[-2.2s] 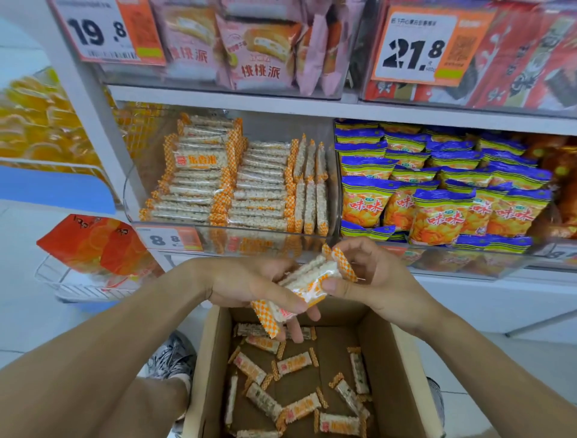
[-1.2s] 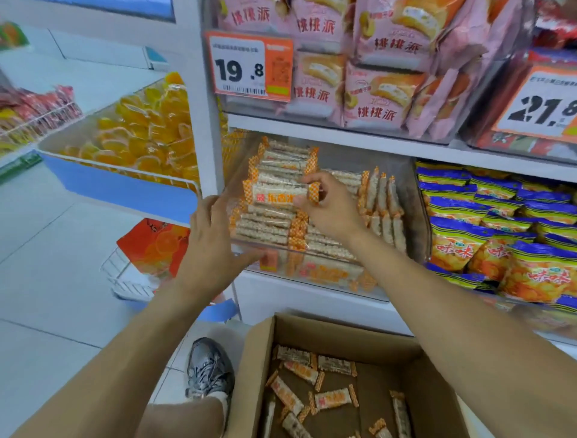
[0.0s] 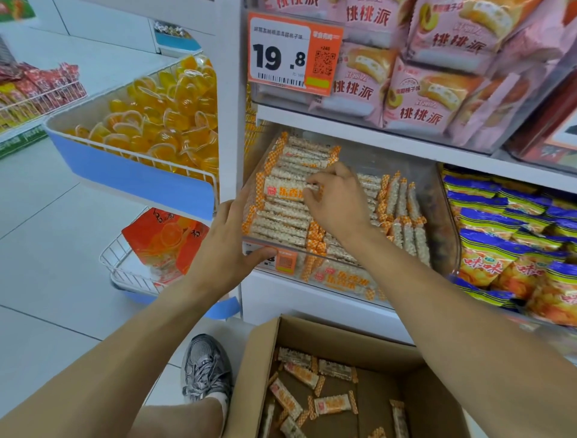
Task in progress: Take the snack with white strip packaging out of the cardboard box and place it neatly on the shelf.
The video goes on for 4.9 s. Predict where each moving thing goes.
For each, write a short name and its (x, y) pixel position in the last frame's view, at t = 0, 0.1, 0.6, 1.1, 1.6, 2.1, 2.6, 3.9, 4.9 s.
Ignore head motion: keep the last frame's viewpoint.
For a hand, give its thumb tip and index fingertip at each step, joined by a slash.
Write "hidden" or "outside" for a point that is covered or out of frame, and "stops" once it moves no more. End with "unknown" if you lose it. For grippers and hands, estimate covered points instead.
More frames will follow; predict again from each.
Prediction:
white and orange snack bar: (292, 430) (292, 430) (292, 430) (292, 430) (292, 430) (292, 430) outside (380, 340) (415, 306)
white and orange snack bar: outside outside outside outside outside outside outside (490, 370) (468, 319)
left hand: (278, 249)/(252, 181) (278, 249)/(252, 182) (277, 249)/(252, 183) (276, 250)/(252, 186) (323, 301)/(323, 308) (322, 429)/(324, 421) (294, 430)/(294, 423) (394, 350)/(386, 336) (433, 331)/(421, 299)
right hand: (308, 187)/(308, 180) (306, 188)/(308, 182) (309, 191)/(302, 185) (315, 192)/(307, 177) (348, 281)/(349, 278) outside/(355, 436) outside/(349, 431) (508, 372)/(493, 343) (477, 336)/(461, 315)

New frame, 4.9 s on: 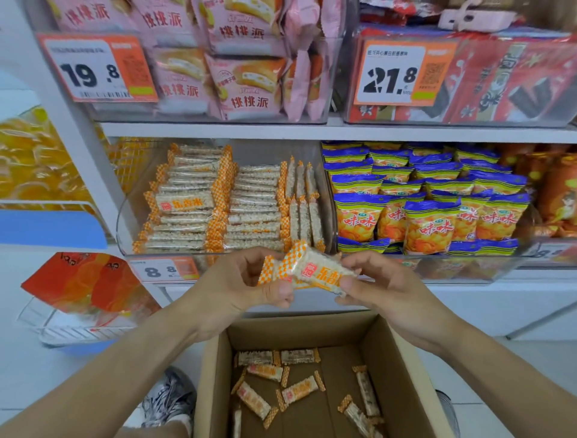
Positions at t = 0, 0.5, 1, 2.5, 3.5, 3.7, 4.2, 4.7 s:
white and orange snack bar: (287, 274) (282, 266) (214, 206) (173, 222) stops
white and orange snack bar: (321, 271) (289, 253) (218, 194) (175, 213) (177, 208) stops
left hand: (290, 291)/(290, 265) (264, 255)/(260, 227) (191, 257)/(176, 239) (177, 257)/(163, 253) (173, 245)/(160, 244) (220, 278)/(211, 285) (274, 403)/(270, 395) (305, 401)/(292, 386)
right hand: (345, 284)/(339, 270) (309, 278)/(305, 235) (232, 212)/(231, 188) (203, 216)/(207, 214) (226, 216)/(234, 215) (239, 263)/(245, 262) (317, 398)/(321, 387) outside/(346, 432)

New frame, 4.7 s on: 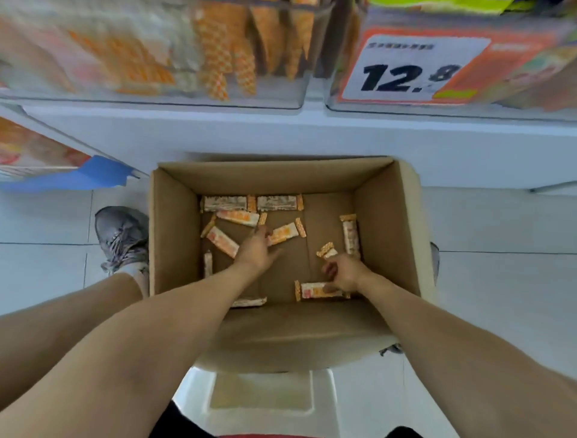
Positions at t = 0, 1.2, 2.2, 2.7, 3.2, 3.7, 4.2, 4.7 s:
white and orange snack bar: (283, 233) (265, 203) (243, 65) outside hidden outside outside outside
white and orange snack bar: (321, 290) (350, 273) hidden hidden hidden outside outside outside
left hand: (282, 250)/(269, 234) (262, 222)/(266, 190) (236, 193)/(277, 72) (51, 149)/(91, 30) unknown
right hand: (322, 293)/(322, 276) (304, 229)/(378, 222) unknown

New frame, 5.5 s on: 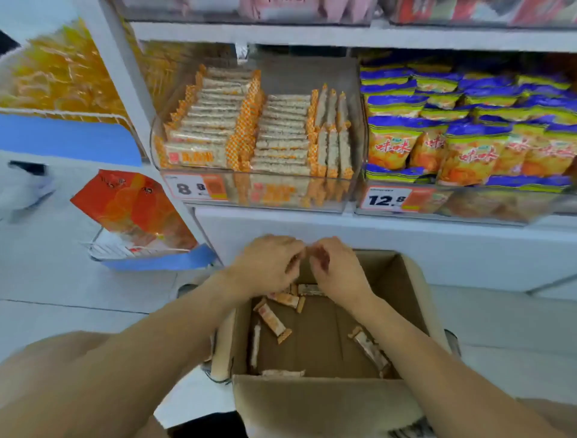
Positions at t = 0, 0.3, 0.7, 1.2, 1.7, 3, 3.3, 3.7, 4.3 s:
white and orange snack bar: (285, 299) (285, 299) (294, 301) (290, 314) (301, 340) (316, 259) (308, 242) (301, 234) (307, 233)
white and orange snack bar: (375, 320) (375, 320) (375, 320) (371, 313) (349, 331) (379, 251) (371, 249) (368, 253) (366, 251)
white and orange snack bar: (272, 321) (272, 321) (272, 321) (272, 321) (294, 359) (314, 349) stops
white and orange snack bar: (369, 349) (366, 344) (363, 339) (349, 362) (351, 371) stops
white and orange snack bar: (276, 289) (276, 289) (276, 289) (272, 293) (279, 322) (328, 333) stops
left hand: (296, 259)/(296, 260) (302, 332)/(303, 323) (295, 316)/(298, 298) (283, 324)/(287, 298) (307, 340)/(302, 332) (328, 232)/(331, 228) (321, 228)/(319, 216) (327, 207)/(323, 229) (337, 217)/(334, 230)
right hand: (313, 260)/(309, 255) (351, 341)/(351, 334) (361, 354)/(361, 331) (354, 360)/(360, 319) (356, 368)/(341, 347) (400, 253)/(394, 238) (393, 243)/(388, 231) (379, 222)/(385, 215) (362, 247)/(363, 197)

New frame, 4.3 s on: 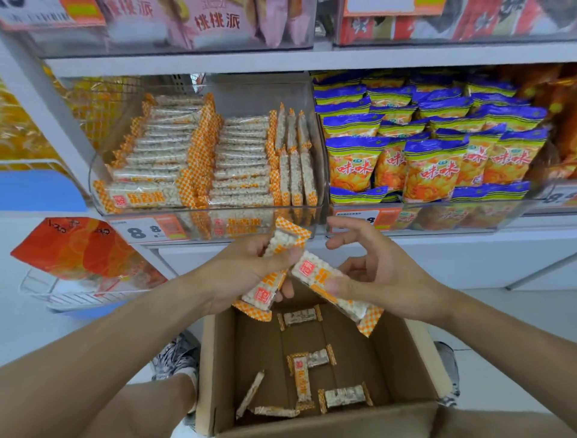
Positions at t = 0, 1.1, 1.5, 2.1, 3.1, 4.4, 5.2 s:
white and orange snack bar: (272, 269) (257, 299) (256, 247) (237, 132) (240, 113) hidden (243, 113)
white and orange snack bar: (334, 287) (279, 282) (258, 237) (241, 120) (245, 104) hidden hidden
white and orange snack bar: (302, 379) (302, 379) (302, 379) (302, 379) (302, 379) (302, 379) (333, 315)
white and orange snack bar: (250, 394) (250, 394) (250, 394) hidden hidden (247, 397) (298, 325)
left hand: (301, 249)/(301, 262) (285, 306)/(289, 271) (244, 248)/(247, 222) (189, 201)/(173, 166) (180, 201)/(171, 175) (265, 374)/(258, 356) (320, 306)/(304, 304)
right hand: (329, 281)/(327, 224) (301, 290)/(286, 266) (279, 266)/(275, 233) (261, 138)/(252, 124) (254, 111)/(262, 97) (314, 364)/(317, 340) (335, 302)/(333, 288)

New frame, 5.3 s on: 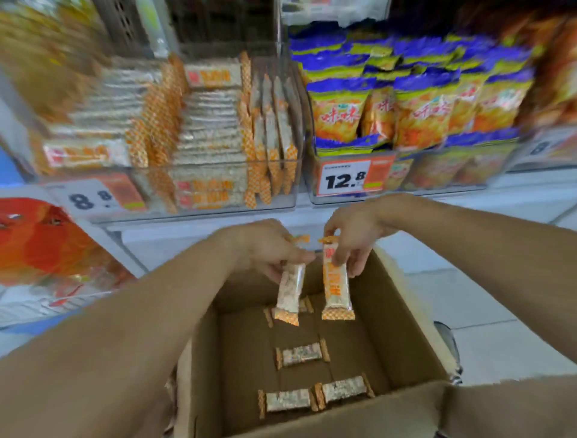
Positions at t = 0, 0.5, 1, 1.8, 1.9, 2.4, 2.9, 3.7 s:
white and orange snack bar: (336, 279) (339, 220) (361, 153) (324, 208) (325, 207) (306, 197) (214, 87) (200, 82)
white and orange snack bar: (291, 283) (275, 220) (261, 181) (286, 203) (289, 207) (297, 203) (218, 67) (189, 63)
left hand: (313, 255)/(298, 258) (265, 179)/(275, 187) (250, 159)/(259, 150) (280, 174)/(285, 165) (285, 178)/(289, 167) (294, 166)/(294, 166) (195, 103)/(172, 79) (159, 156)/(132, 134)
right hand: (336, 262)/(332, 252) (350, 213)/(345, 196) (376, 185)/(384, 160) (340, 205)/(332, 165) (336, 203)/(331, 163) (310, 182)/(308, 154) (253, 125)/(256, 84) (224, 84)/(223, 71)

